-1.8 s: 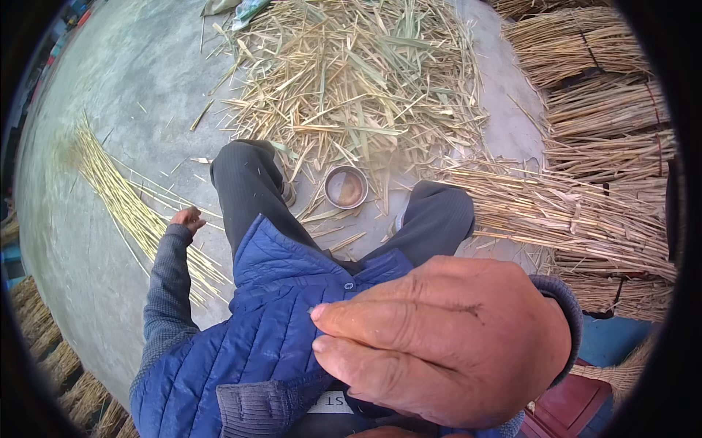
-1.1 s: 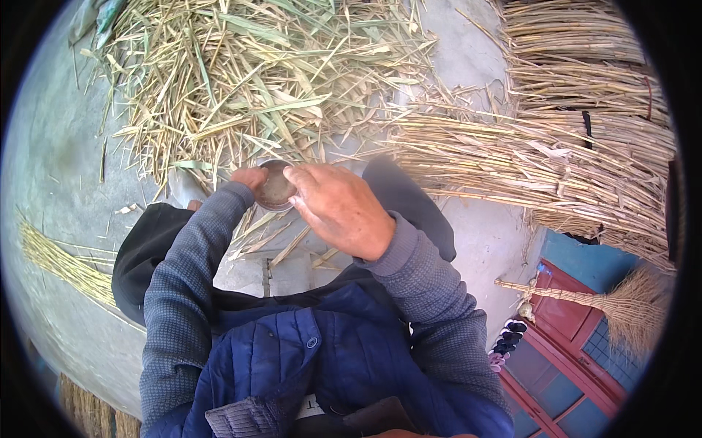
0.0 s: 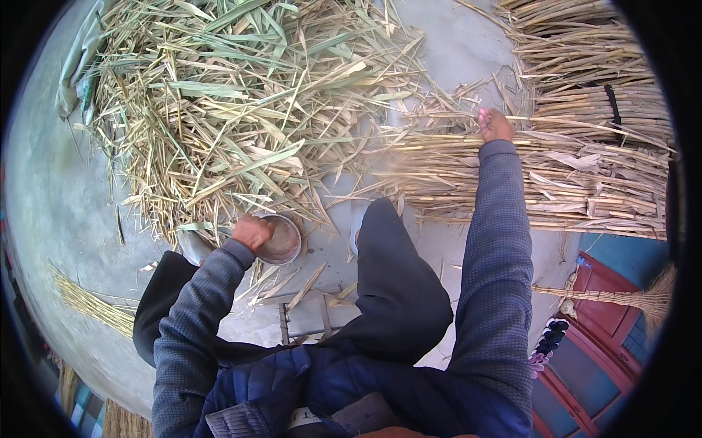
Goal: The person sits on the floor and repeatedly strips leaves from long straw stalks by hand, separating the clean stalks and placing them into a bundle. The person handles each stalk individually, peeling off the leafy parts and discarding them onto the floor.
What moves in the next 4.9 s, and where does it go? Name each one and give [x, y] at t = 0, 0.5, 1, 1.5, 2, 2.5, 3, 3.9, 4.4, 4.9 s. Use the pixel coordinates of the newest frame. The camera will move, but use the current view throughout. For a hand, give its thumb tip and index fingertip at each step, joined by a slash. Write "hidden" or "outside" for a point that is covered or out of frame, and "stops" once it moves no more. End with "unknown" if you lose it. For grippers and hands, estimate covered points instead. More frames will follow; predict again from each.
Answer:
long straw stalk: hidden [468, 82] [295, 164] [293, 146] [347, 107] [214, 170] [208, 171] [204, 172] [220, 126] [195, 135]
left hand: [267, 232]/[265, 231] [243, 206]/[226, 182] [167, 226]/[164, 215] [103, 176]/[97, 180] [158, 185]/[152, 184] [174, 206]/[164, 186] [149, 198]/[146, 188] [117, 179]/[102, 174] [134, 193]/[131, 193] [119, 204]/[118, 202]
right hand: [492, 106]/[487, 109] [435, 75]/[426, 75] [187, 207]/[193, 186] [212, 168]/[220, 156] [194, 162]/[203, 150] [180, 181]/[191, 165] [182, 172]/[198, 169] [187, 174]/[198, 167] [269, 83]/[276, 92] [383, 46]/[372, 57]

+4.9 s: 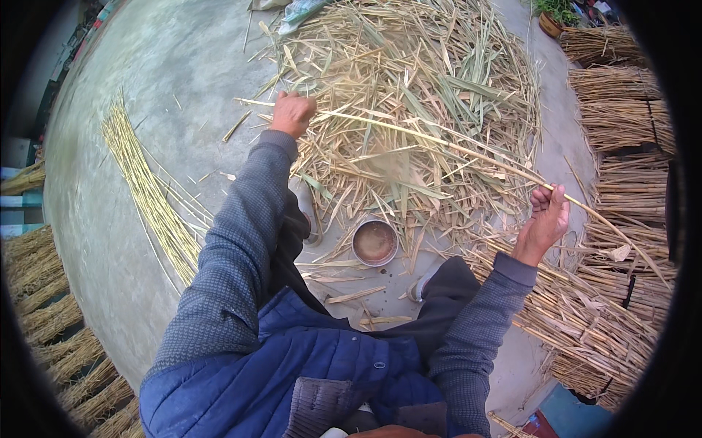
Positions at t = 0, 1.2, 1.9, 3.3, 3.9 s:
long straw stalk: [461, 148] [457, 154] [460, 155] [453, 158] [446, 139]
left hand: [306, 115]/[309, 113] [408, 141]/[405, 137] [408, 147]/[403, 140] [351, 62]/[346, 65] [387, 124]/[381, 119]
right hand: [562, 189]/[552, 187] [493, 158]/[480, 160] [480, 153]/[469, 154] [511, 172]/[504, 170] [510, 164]/[507, 161]

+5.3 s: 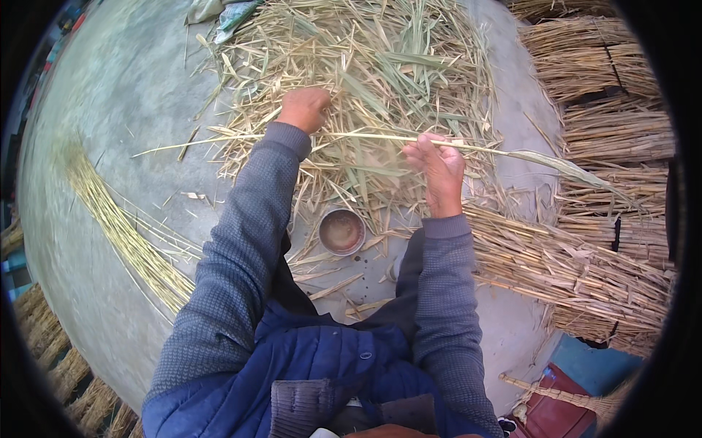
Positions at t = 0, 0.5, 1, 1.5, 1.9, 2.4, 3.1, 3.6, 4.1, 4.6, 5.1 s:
long straw stalk: [389, 137] [382, 121] [378, 128] [386, 128] [380, 134] [376, 130] [373, 135] [377, 136] [367, 136] [359, 120] [352, 121]
left hand: [332, 112]/[321, 105] [338, 121]/[331, 113] [386, 133]/[380, 128] [390, 134]/[383, 124] [342, 87]/[338, 84] [381, 134]/[374, 128] [393, 142]/[386, 138] [385, 139]/[380, 136] [321, 92]/[312, 82] [360, 122]/[352, 119] [383, 129]/[380, 123]
right hand: [425, 136]/[423, 135] [451, 129]/[448, 128] [422, 132]/[419, 126] [430, 134]/[427, 132] [439, 135]/[437, 133] [416, 129]/[411, 128] [423, 133]/[420, 130] [426, 135]/[422, 134] [429, 134]/[426, 135] [439, 131]/[438, 124] [423, 128]/[420, 122]

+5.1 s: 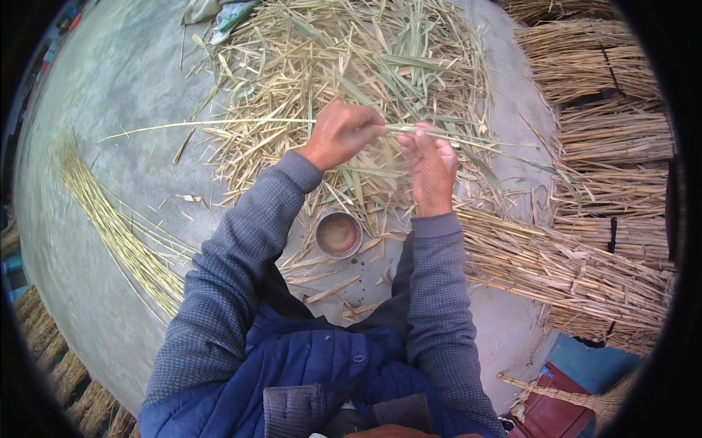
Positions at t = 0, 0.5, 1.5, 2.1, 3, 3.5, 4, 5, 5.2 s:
long straw stalk: [351, 125] [347, 127] [338, 143] [349, 148] [337, 126] [330, 137] [324, 133] [199, 144] [157, 149]
left hand: [381, 133]/[379, 127] [297, 64]/[291, 63] [381, 147]/[375, 140] [341, 89]/[338, 91] [350, 126]/[342, 123] [390, 122]/[385, 120] [347, 132]/[343, 124] [341, 160]/[334, 156] [285, 149]/[278, 146]
right hand: [421, 132]/[419, 126] [436, 135]/[437, 129] [429, 133]/[426, 136] [439, 142]/[433, 141] [450, 140]/[449, 132] [428, 144]/[428, 138] [441, 142]/[443, 137] [397, 154]/[403, 146] [412, 159]/[415, 150]

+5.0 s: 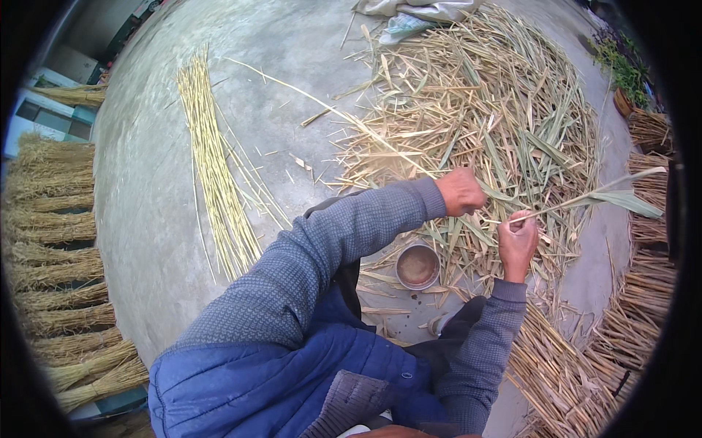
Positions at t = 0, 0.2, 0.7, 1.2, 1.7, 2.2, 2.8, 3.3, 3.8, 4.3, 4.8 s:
long straw stalk: [356, 124] [317, 105] [211, 160] hidden hidden hidden hidden hidden hidden hidden hidden
long straw stalk: hidden hidden hidden hidden hidden [572, 390] [576, 395] [584, 395] [603, 368] [620, 308] [642, 305]
left hand: [469, 205]/[467, 198] [430, 171]/[426, 165] [218, 213]/[216, 216] [306, 169]/[308, 163] [453, 245]/[457, 236] [456, 247]/[462, 237] [459, 248]/[464, 239] [461, 247]/[464, 239] [468, 235]/[469, 223] [512, 222]/[519, 205] [524, 193]/[523, 186]
right hand: [510, 223]/[517, 219] [517, 233]/[522, 228] [531, 215]/[545, 212] [549, 265]/[551, 262] [529, 372]/[532, 371] [562, 375]/[566, 378] [576, 376]/[574, 376] [578, 385]/[566, 391] [604, 356]/[599, 354] [640, 326]/[633, 324] [603, 301]/[590, 302]

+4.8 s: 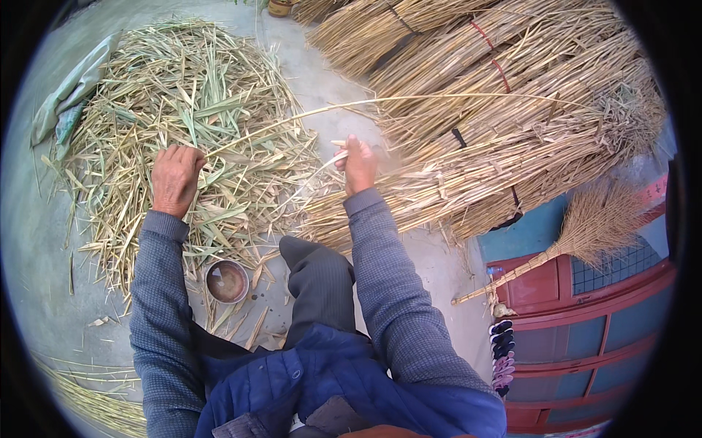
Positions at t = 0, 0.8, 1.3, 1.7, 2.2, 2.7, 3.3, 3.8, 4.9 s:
long straw stalk: [378, 101] [297, 133] [339, 126] [327, 131] [340, 129] [350, 127] [330, 137] [289, 138] [232, 163]
left hand: [204, 161]/[198, 159] [147, 191]/[138, 193] [232, 176]/[228, 169] [208, 178]/[205, 175] [218, 178]/[212, 167] [242, 172]/[237, 169] [158, 159]/[151, 158] [158, 190]/[149, 191] [178, 168]/[175, 160]
right hand: [349, 137]/[341, 149] [305, 128]/[299, 130] [285, 141]/[282, 141] [316, 129]/[313, 129] [303, 133]/[300, 137] [269, 149]/[266, 154] [278, 143]/[275, 147] [266, 139]/[263, 142] [249, 148]/[245, 158]

